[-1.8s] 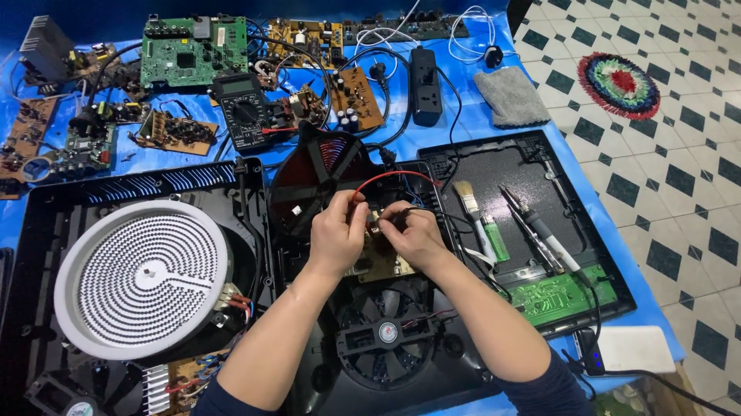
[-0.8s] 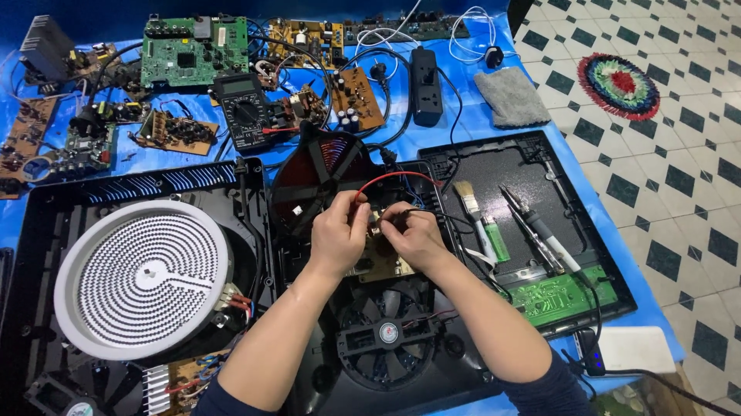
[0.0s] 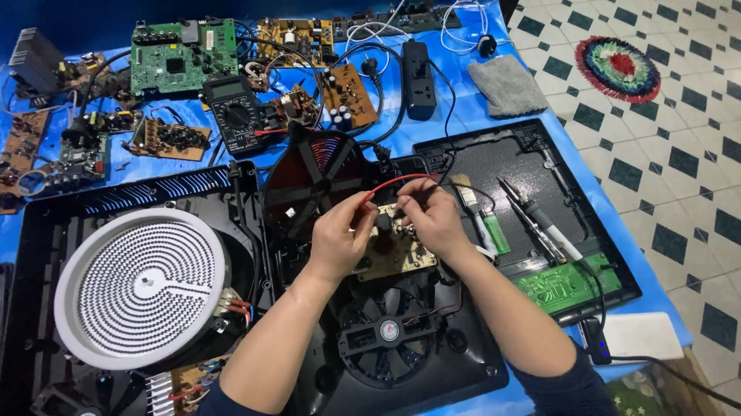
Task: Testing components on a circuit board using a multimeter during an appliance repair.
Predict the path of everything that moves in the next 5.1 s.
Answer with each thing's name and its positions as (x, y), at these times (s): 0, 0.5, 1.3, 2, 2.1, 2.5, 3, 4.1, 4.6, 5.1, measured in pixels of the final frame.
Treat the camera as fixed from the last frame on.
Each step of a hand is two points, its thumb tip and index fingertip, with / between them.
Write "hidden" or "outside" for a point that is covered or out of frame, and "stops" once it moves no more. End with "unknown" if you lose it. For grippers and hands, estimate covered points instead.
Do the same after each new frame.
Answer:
red multimeter probe: (367, 200) (361, 206) (392, 198) (399, 205) (395, 205) (393, 206) (391, 207) (381, 198) stops
black multimeter probe: (417, 200) (432, 205) (437, 222) (439, 219) (439, 219) (437, 221) (436, 221) (432, 226) (432, 227) (426, 233)
left hand: (372, 210)/(371, 192) (370, 209)/(365, 194) (400, 209)/(396, 201) (404, 216)/(400, 205) (400, 214)/(397, 204) (401, 217)/(397, 207) (398, 216)/(395, 208) (387, 206)/(384, 197) stops
right hand: (402, 198)/(399, 197) (420, 209)/(417, 198) (422, 218)/(425, 216) (418, 219)/(421, 217) (419, 218)/(421, 217) (417, 219)/(419, 218) (415, 221)/(415, 219) (415, 224)/(415, 224) (414, 223)/(413, 224) (411, 228)/(411, 229)

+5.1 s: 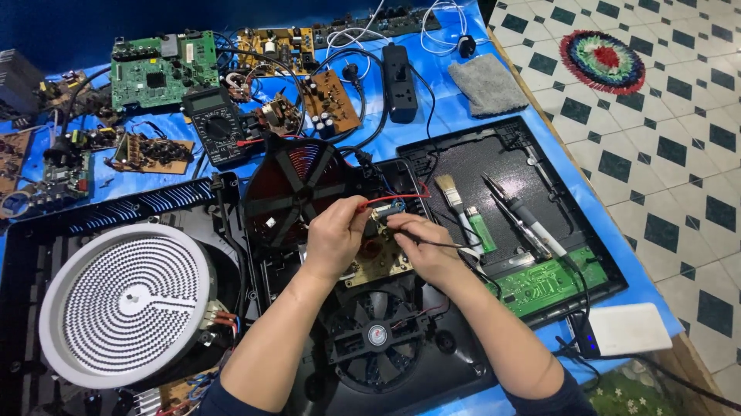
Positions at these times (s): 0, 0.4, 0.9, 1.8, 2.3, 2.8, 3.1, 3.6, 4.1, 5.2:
red multimeter probe: (362, 207) (363, 205) (364, 205) (370, 210) (371, 212) (376, 214) (380, 215) stops
black multimeter probe: (409, 236) (400, 240) (399, 239) (420, 225) (418, 228) (427, 222) stops
left hand: (369, 210)/(366, 204) (369, 209)/(366, 203) (370, 208)/(367, 203) (377, 215)/(373, 208) (376, 214)/(375, 208) (381, 217)/(378, 212) stops
right hand: (393, 231)/(394, 232) (390, 237)/(384, 231) (388, 234)/(383, 229) (408, 223)/(404, 220) (401, 224)/(400, 221) (416, 218)/(412, 215) (413, 220)/(411, 218) (414, 222)/(411, 221) (416, 222)/(411, 221) (407, 225)/(405, 221)

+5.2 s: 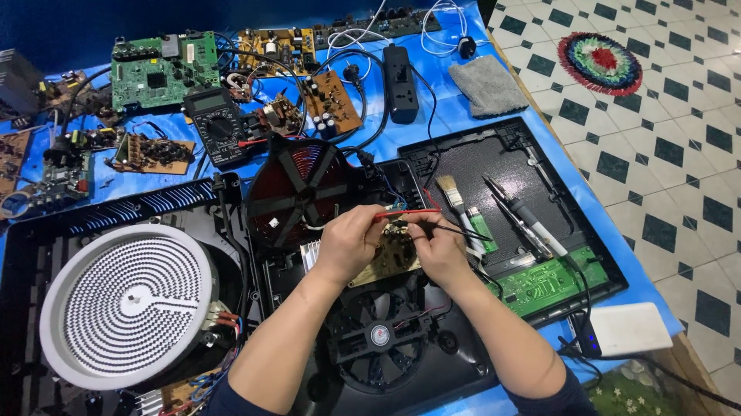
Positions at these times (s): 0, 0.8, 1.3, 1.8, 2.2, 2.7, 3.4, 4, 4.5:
right hand: (409, 225)/(407, 221) (426, 219)/(421, 218) (426, 217)/(422, 218) (426, 218)/(422, 219) (425, 219)/(422, 219) (426, 216)/(423, 217) (423, 219)/(419, 217) stops

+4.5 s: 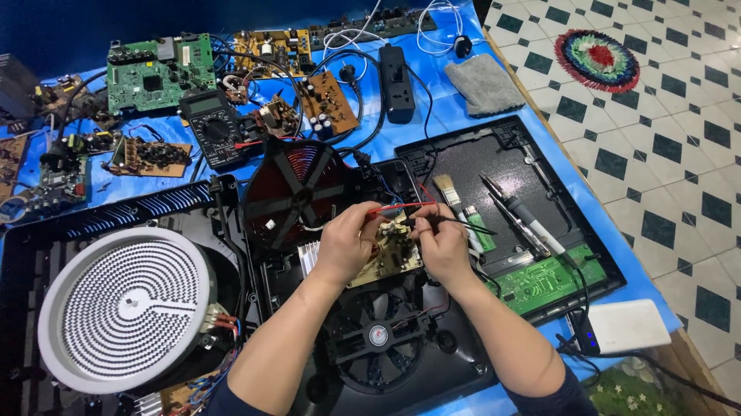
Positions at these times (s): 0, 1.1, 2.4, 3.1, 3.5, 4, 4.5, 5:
red multimeter probe: (377, 211) (377, 212) (377, 210) (378, 213) (388, 219) (389, 219) (392, 223) (395, 225)
black multimeter probe: (432, 220) (431, 219) (422, 225) (424, 229) stops
left hand: (381, 216)/(380, 207) (383, 219)/(382, 208) (381, 217)/(381, 204) (381, 222)/(381, 211) (388, 226)/(390, 218) (392, 228)/(393, 219) stops
right hand: (419, 218)/(413, 220) (416, 219)/(412, 220) (413, 227)/(409, 225) (412, 228)/(406, 229) (408, 229)/(406, 227) (401, 233)/(401, 231) (411, 229)/(408, 226) (409, 231)/(407, 227)

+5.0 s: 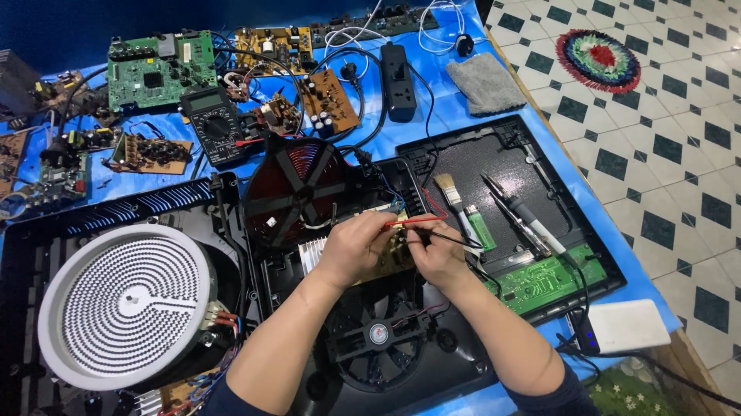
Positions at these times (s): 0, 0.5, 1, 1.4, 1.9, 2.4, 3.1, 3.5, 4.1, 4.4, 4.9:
black multimeter probe: (423, 231) (426, 231) (423, 232) (422, 232) (419, 235) (423, 237) (422, 236) (425, 233) (427, 232) (428, 221) (430, 213)
right hand: (410, 229)/(409, 226) (414, 227)/(409, 227) (412, 228)/(408, 224) (411, 231)/(408, 227) (404, 234)/(403, 230) (410, 234)/(405, 234) (409, 232)/(404, 234) (412, 231)/(407, 231) (414, 227)/(411, 223) (418, 218)/(416, 213) (422, 213)/(421, 208)

